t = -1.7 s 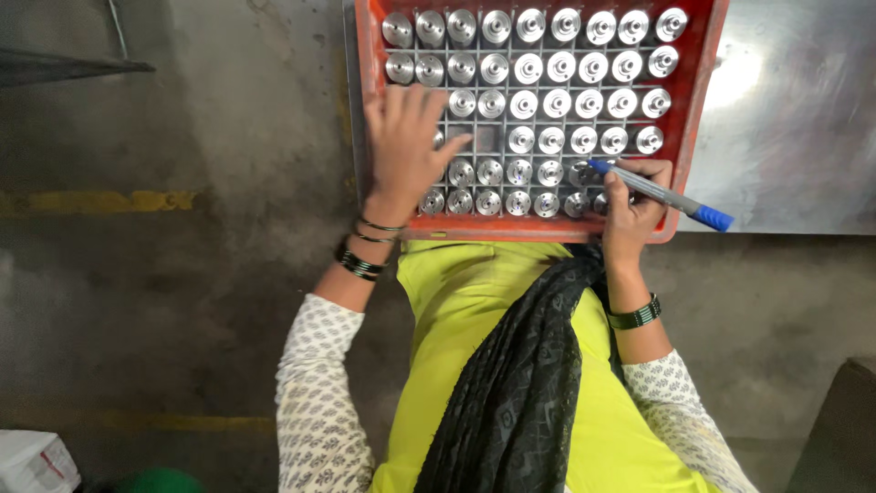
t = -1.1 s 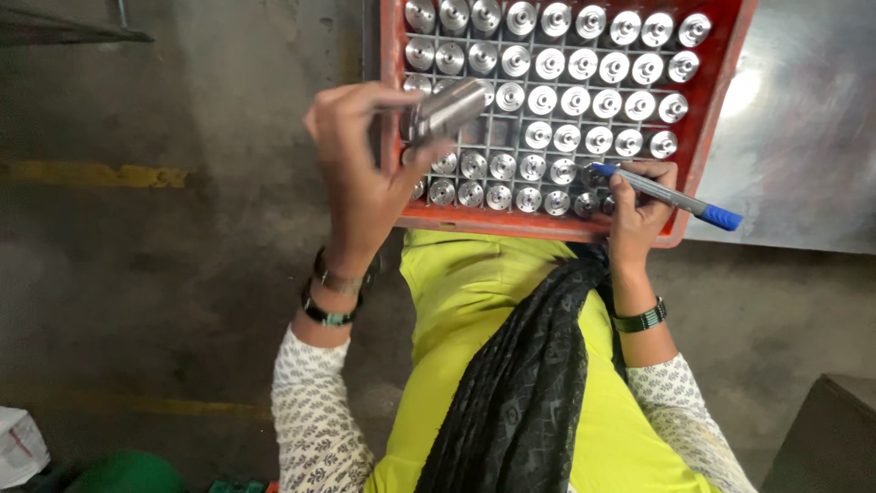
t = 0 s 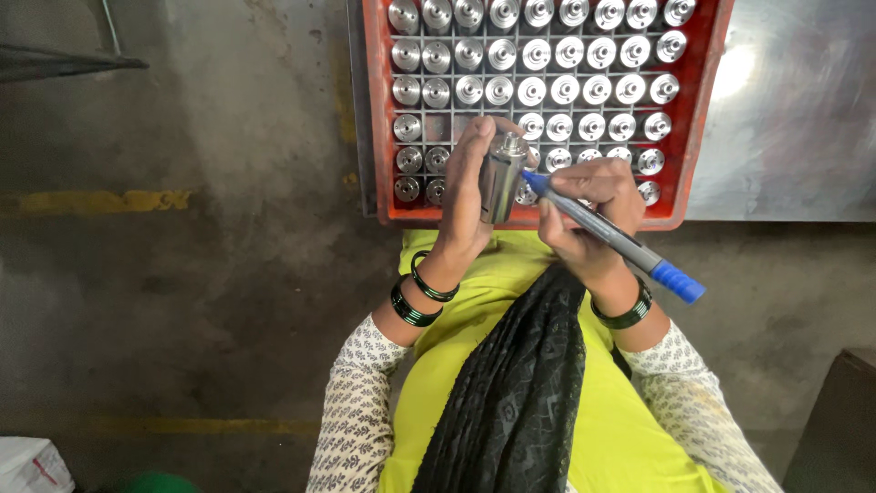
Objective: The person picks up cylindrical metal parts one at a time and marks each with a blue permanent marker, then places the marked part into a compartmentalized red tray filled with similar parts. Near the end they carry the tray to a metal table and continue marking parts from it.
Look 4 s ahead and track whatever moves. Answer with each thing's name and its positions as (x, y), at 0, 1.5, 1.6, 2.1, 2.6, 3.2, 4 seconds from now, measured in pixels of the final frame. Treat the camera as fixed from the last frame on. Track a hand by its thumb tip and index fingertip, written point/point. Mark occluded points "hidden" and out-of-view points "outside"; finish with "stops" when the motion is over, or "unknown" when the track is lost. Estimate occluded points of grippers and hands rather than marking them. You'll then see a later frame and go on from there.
blue permanent marker: (612, 236) (661, 184) (659, 183) (642, 181) (621, 205) (583, 251) (655, 214)
cylindrical metal part: (502, 178) (492, 129) stops
cylindrical metal part: (407, 127) (407, 127) (407, 127) (394, 104) (485, 148) (494, 182) (463, 137)
left hand: (479, 129)/(511, 136) (437, 140)/(420, 99) (412, 144)/(396, 106) (392, 155)/(351, 99) (473, 105)/(495, 106) (482, 138)/(496, 139) (484, 155)/(468, 126)
right hand: (541, 195)/(562, 193) (603, 158)/(623, 154) (600, 159)/(618, 156) (579, 161)/(599, 157) (548, 181)/(571, 170) (526, 206)/(540, 201) (588, 181)/(612, 175)

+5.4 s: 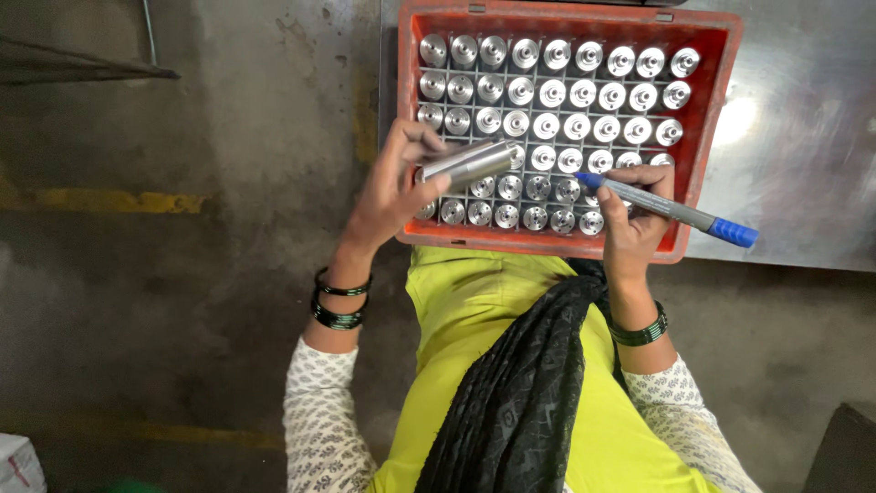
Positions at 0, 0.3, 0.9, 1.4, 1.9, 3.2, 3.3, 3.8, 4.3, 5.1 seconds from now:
blue permanent marker: (665, 208) (666, 238) (614, 274) (600, 282) (679, 241) (650, 229) (651, 242) (608, 266) (564, 288) (577, 272)
cylindrical metal part: (468, 163) (506, 175) (512, 197) (514, 196) (445, 164) stops
cylindrical metal part: (422, 182) (422, 182) (422, 182) (422, 182) hidden (455, 190) (483, 186) (501, 188) (492, 198) (490, 195)
left hand: (449, 177)/(443, 143) (497, 147)/(524, 134) (496, 154)/(523, 156) (491, 145)/(519, 151) (458, 174)/(439, 150) (443, 170)/(481, 157) (469, 158)/(498, 155) (488, 160)/(513, 149) (495, 172)/(504, 166) (478, 164)/(482, 156)
right hand: (603, 184)/(622, 180) (592, 208)/(617, 200) (546, 222)/(566, 221) (541, 231)/(562, 232) (616, 207)/(642, 205) (589, 206)/(612, 202) (586, 214)/(609, 210) (539, 231)/(563, 222) (514, 236)/(528, 236) (518, 230)/(534, 227)

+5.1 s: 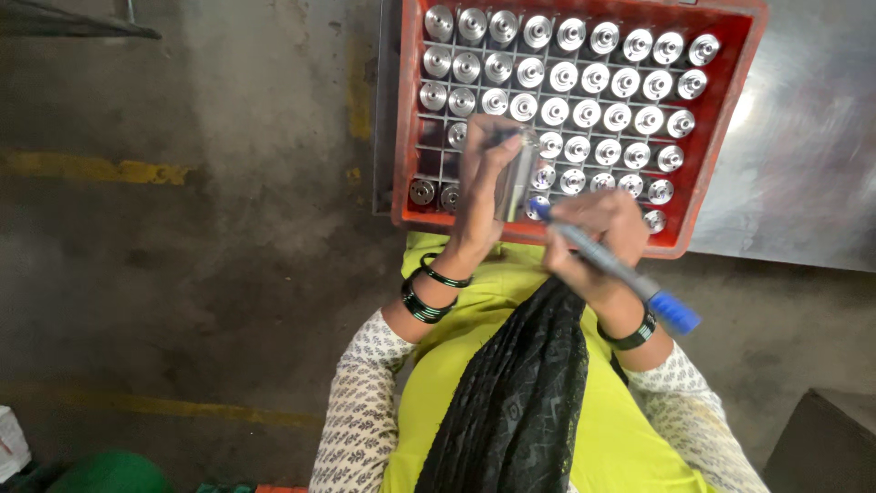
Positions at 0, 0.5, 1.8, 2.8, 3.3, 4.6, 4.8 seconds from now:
blue permanent marker: (612, 264) (527, 189) (619, 262) (620, 272) (603, 202) (594, 265) (606, 287)
cylindrical metal part: (515, 177) (434, 146) (437, 131) stops
cylindrical metal part: (487, 170) (487, 170) (501, 188) (519, 198) (450, 174) (435, 165) (435, 165)
cylindrical metal part: (519, 176) (519, 176) (519, 176) (519, 176) (519, 176) (501, 207) (504, 209)
left hand: (507, 141)/(508, 132) (443, 164)/(437, 144) (482, 146)/(512, 150) (496, 149)/(521, 155) (464, 183)/(451, 161) (482, 169)/(507, 170) (487, 168)/(512, 170)
right hand: (547, 216)/(567, 214) (493, 184)/(507, 159) (557, 217)/(585, 192) (554, 224)/(571, 212) (560, 173)/(572, 159) (549, 235)/(580, 206) (542, 240)/(559, 229)

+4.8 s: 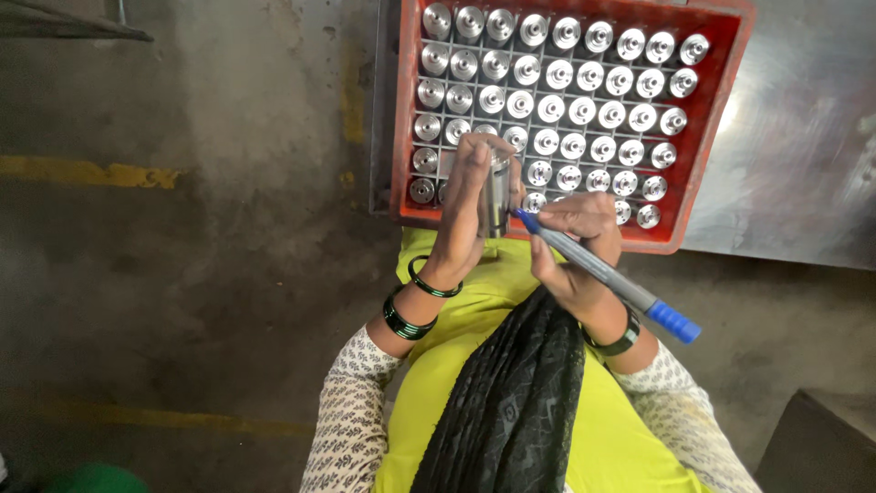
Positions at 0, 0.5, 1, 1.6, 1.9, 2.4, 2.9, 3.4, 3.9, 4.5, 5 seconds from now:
blue permanent marker: (605, 274) (607, 274) (602, 274) (633, 202) (606, 177) (562, 182) (601, 254) (618, 259) (630, 263) (596, 288) (653, 198)
cylindrical metal part: (495, 196) (510, 197) (514, 192) (476, 154) (457, 159) (453, 159) stops
cylindrical metal part: (539, 173) (539, 173) (539, 173) (539, 173) (539, 173) (544, 169) (493, 168) (498, 174) (513, 181) (509, 186) (484, 165)
left hand: (478, 149)/(504, 154) (497, 150)/(517, 152) (506, 141)/(512, 152) (487, 164)/(468, 143) (465, 175)/(454, 146) (460, 178)/(467, 150) (459, 122)/(511, 148) (490, 136)/(513, 129) (498, 131)/(527, 135) (500, 136)/(517, 145) (485, 207)/(494, 185)
right hand: (536, 227)/(554, 213) (542, 224)/(557, 216) (544, 225)/(560, 215) (590, 166)/(614, 151) (573, 151)/(583, 143) (527, 185)/(552, 153) (546, 241)/(579, 216) (542, 209)/(563, 199) (549, 208)/(568, 198) (532, 228)/(552, 224) (626, 157)/(631, 149)

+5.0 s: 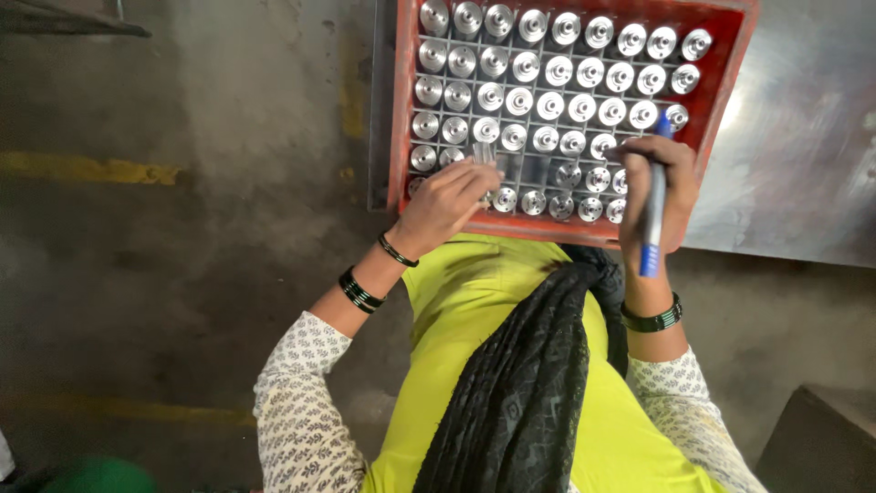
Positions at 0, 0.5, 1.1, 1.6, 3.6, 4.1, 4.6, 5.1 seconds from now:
blue permanent marker: (656, 194) (576, 193) (599, 240) (612, 267) (635, 206) (678, 205) (646, 261) (628, 281)
cylindrical metal part: (567, 174) (564, 176) (496, 169) (515, 182) hidden hidden hidden hidden
cylindrical metal part: (597, 179) (597, 179) (597, 179) (597, 179) (597, 179) (618, 158) (539, 152) (543, 179)
left hand: (486, 204)/(495, 183) (502, 207)/(502, 178) (472, 132)/(507, 133) (509, 146)/(528, 141) unknown
right hand: (628, 153)/(634, 145) (545, 185)/(572, 158) (574, 235)/(592, 182) (546, 220)/(563, 205) (599, 189)/(631, 175) (603, 178)/(658, 172) (594, 215)/(626, 195) (569, 217)/(589, 205)

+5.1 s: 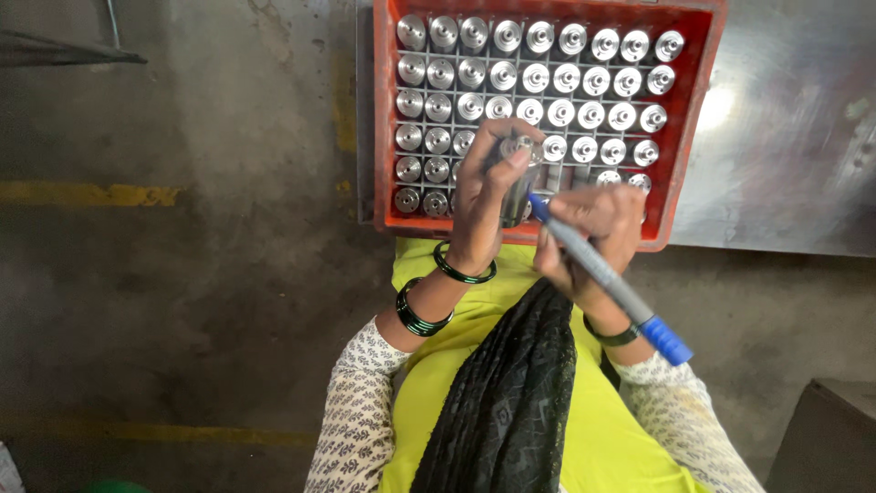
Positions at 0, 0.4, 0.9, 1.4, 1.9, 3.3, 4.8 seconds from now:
blue permanent marker: (608, 278) (611, 283) (617, 273) (674, 186) (644, 191) (617, 267) (646, 204)
cylindrical metal part: (515, 182) (523, 179) (520, 165) (498, 175) (492, 175) hidden hidden
cylindrical metal part: (609, 181) (609, 181) (609, 181) (609, 181) (625, 182) (510, 192) (528, 183)
left hand: (516, 152)/(532, 137) (518, 133)/(533, 129) (501, 115)/(524, 121) (506, 200)/(524, 183) (479, 197)/(507, 179) (492, 140)/(517, 148) (524, 208)/(540, 184)
right hand: (545, 219)/(561, 205) (549, 219)/(568, 209) (558, 214)/(582, 206) (639, 162)/(660, 151) (598, 183)/(643, 164) (542, 222)/(559, 214) (633, 202)/(644, 181)

